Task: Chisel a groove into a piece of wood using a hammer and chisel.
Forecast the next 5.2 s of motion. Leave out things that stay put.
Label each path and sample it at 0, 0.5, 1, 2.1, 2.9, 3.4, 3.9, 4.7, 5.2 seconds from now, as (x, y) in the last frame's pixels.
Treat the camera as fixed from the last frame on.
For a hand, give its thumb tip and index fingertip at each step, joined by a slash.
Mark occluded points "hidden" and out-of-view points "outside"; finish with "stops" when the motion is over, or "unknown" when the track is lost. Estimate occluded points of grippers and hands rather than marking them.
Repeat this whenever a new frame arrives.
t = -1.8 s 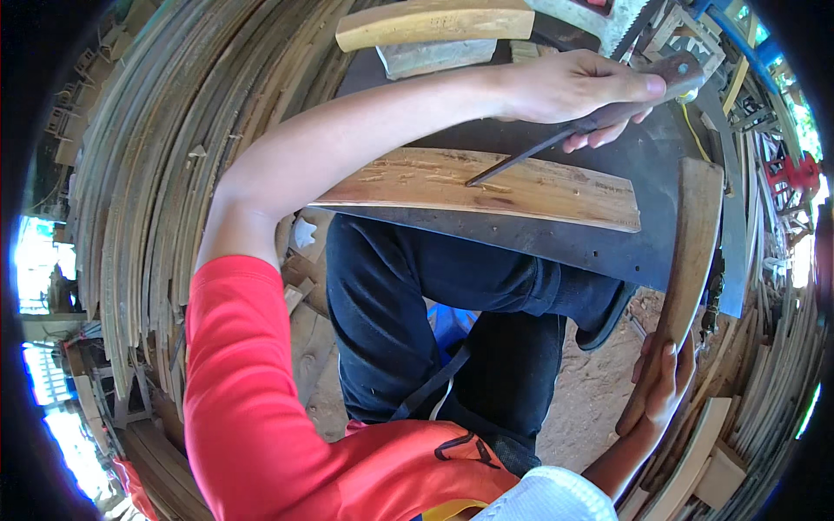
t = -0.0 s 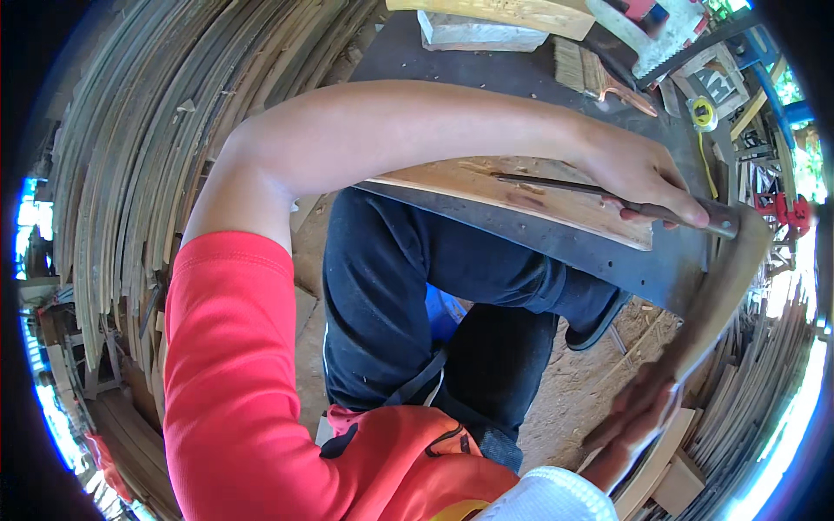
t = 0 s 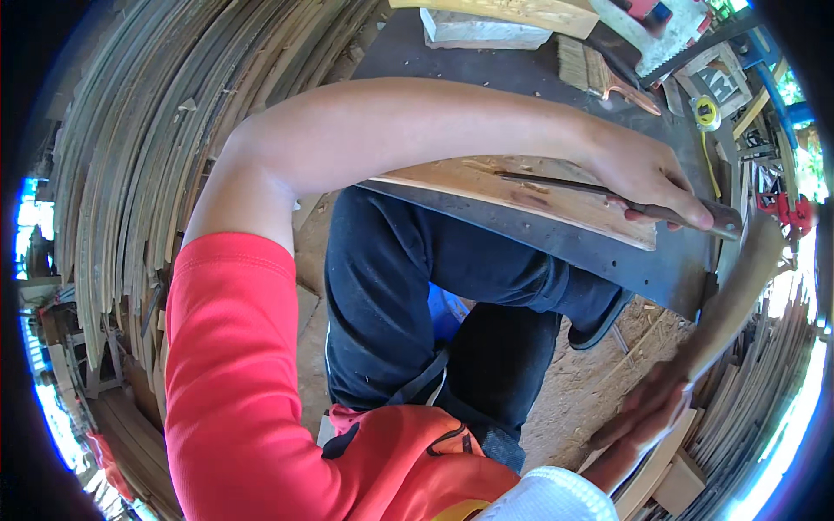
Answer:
wood-handled chisel: (625, 202) (608, 198) (645, 164) (660, 111) (685, 172) (676, 197) (674, 204) (466, 29) (213, 89)
long wooden club mallet: (710, 336) (682, 319) (696, 335) (687, 349) (705, 324) (730, 361) (705, 352) (667, 331) (626, 313)
left hand: (709, 229)/(659, 230) (687, 227)/(636, 224) (728, 185)/(685, 203) (718, 49)/(684, 111) (751, 141)/(692, 184) (749, 192)/(686, 223) (743, 190)/(674, 218) outside (175, 21)/(202, 26)
right hand: (694, 384)/(683, 352) (670, 375)/(660, 350) (692, 364)/(675, 328) (664, 376)/(657, 357) (683, 364)/(676, 337) (686, 405)/(681, 370) (668, 401)/(664, 370) (637, 370)/(638, 347) (603, 357)/(611, 335)

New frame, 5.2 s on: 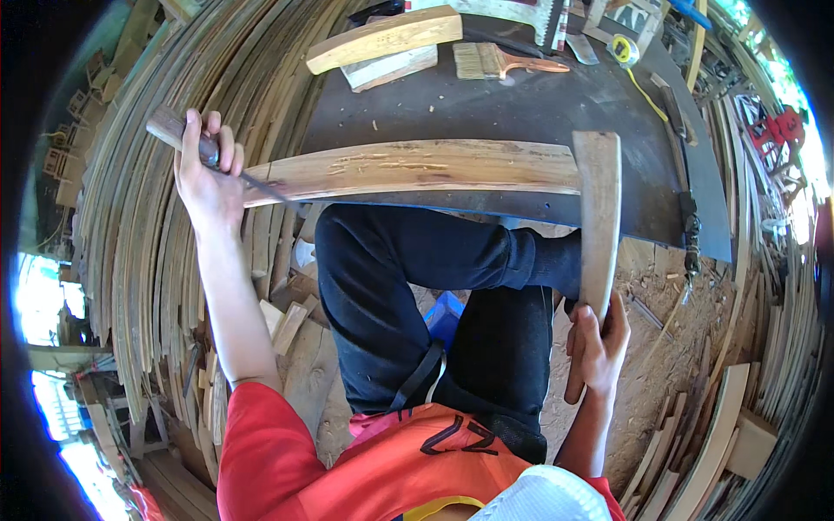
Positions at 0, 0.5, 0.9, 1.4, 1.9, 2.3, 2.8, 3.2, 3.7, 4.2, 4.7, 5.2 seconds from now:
wood-handled chisel: (215, 156) (215, 217) (239, 214) (225, 145) (361, 80) (412, 109) (465, 88) (435, 132) (422, 126) (411, 121) (402, 117) (485, 96)
long wooden club mallet: (597, 260) (612, 260) (615, 264) (614, 265) (614, 271) (617, 268) (616, 257) (615, 229) (530, 183) (471, 208) (581, 201) (725, 150)
wooden plank with chiseled groove: (407, 167) (405, 171) (450, 170) (495, 174) stops
left hand: (184, 119)/(200, 120) (230, 187)/(236, 186) (260, 186)/(273, 190) (209, 101)/(236, 115) (322, 10)/(326, 49) (323, 39)/(378, 90) (464, 34)/(449, 95) (453, 106)/(441, 144) (434, 101)/(448, 134) (416, 121)/(427, 133) (417, 92)/(438, 97) (500, 59)/(489, 92)
right hand: (584, 309)/(592, 288) (605, 292)/(600, 286) (609, 292)/(603, 289) (605, 297)/(602, 288) (601, 301)/(604, 288) (605, 302)/(608, 287) (603, 295)/(606, 279) (596, 293)/(628, 258) (604, 310)/(660, 222) (606, 305)/(596, 165) (670, 319)/(709, 229) (746, 278)/(783, 216)

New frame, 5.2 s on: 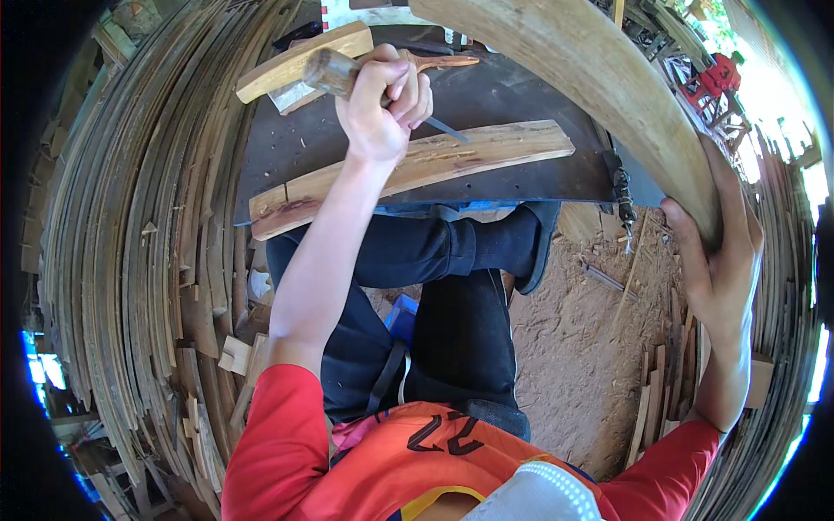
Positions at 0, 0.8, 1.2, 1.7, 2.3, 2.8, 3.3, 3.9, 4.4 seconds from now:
wood-handled chisel: (380, 96) (379, 103) (387, 109) hidden hidden hidden hidden (389, 151) (327, 160)
long wooden club mallet: (619, 91) (500, 27) (482, 45) (422, 97) (405, 118) (372, 101) (342, 107) (498, 54) (565, 126)
left hand: (389, 62)/(383, 93) (405, 87)/(382, 116) (426, 95)/(405, 119) (383, 109)/(398, 120) (341, 124)/(387, 91) (347, 126)/(374, 134) (364, 126)/(384, 142) (402, 129)/(387, 158) (325, 141)/(313, 172)
right hand: (671, 205)/(696, 136) (626, 130)/(629, 12) (580, 131)/outside (539, 170)/(486, 5) (510, 175)/(436, 28) (480, 152)/(391, 32) (446, 173)/(373, 50) (571, 143)/(575, 90) (549, 145)/(556, 126)

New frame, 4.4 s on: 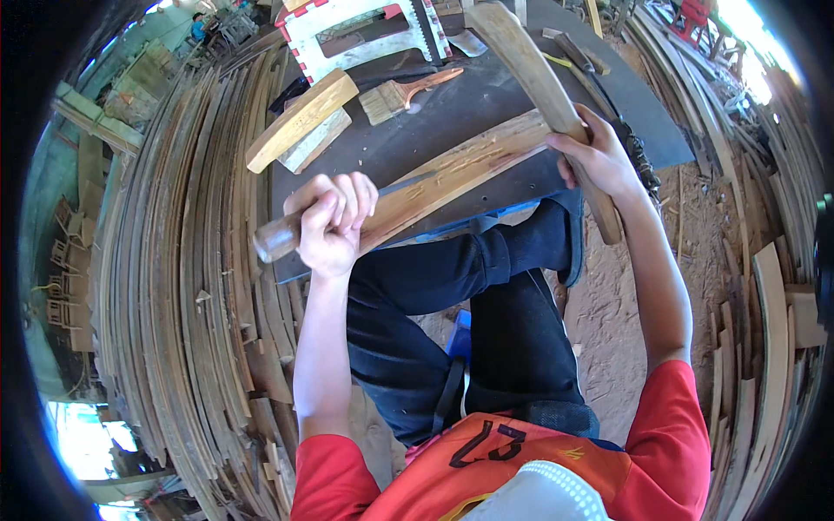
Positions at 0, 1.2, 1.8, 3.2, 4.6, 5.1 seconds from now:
wood-handled chisel: (339, 211) (324, 234) (346, 226) (327, 199) (383, 114) (375, 109)
long wooden club mallet: (558, 111) (456, 104) (455, 104) (523, 99) (551, 110) (550, 108)
left hand: (331, 196)/(330, 224) (341, 211)/(342, 238) (372, 205)/(361, 235) (329, 163)/(337, 193) (377, 79)/(367, 113) (395, 53)/(383, 90)
right hand: (546, 135)/(550, 113) (496, 145)/(485, 94) (500, 145)/(486, 97) (516, 120)/(517, 101) (551, 114)/(543, 121) (550, 113)/(541, 119)

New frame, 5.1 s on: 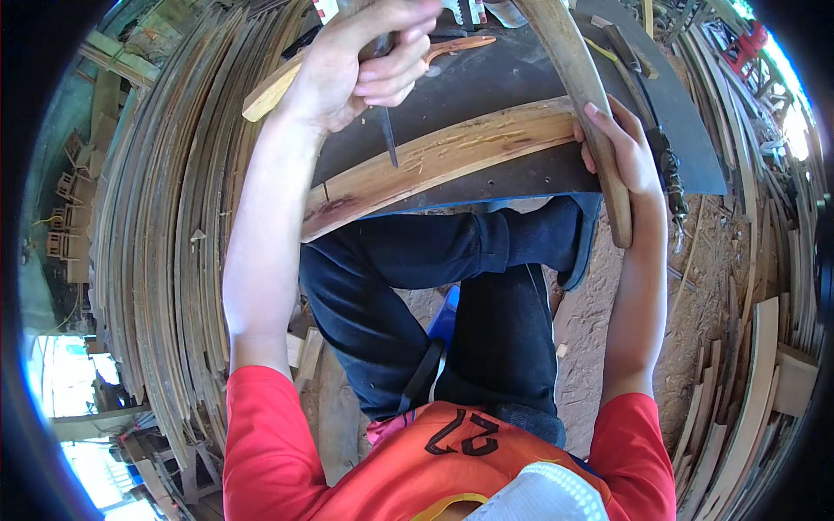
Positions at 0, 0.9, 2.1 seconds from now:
wood-handled chisel: (377, 63) (462, 56) (590, 45)
long wooden club mallet: (589, 98) (591, 97) (752, 151)
wooden plank with chiseled groove: (433, 159) (442, 154) (494, 156)
left hand: outside/(390, 42) outside/(512, 1) (621, 68)/(611, 35)
right hand: (588, 103)/(576, 107) (590, 105)/(578, 108) (781, 243)/(735, 220)

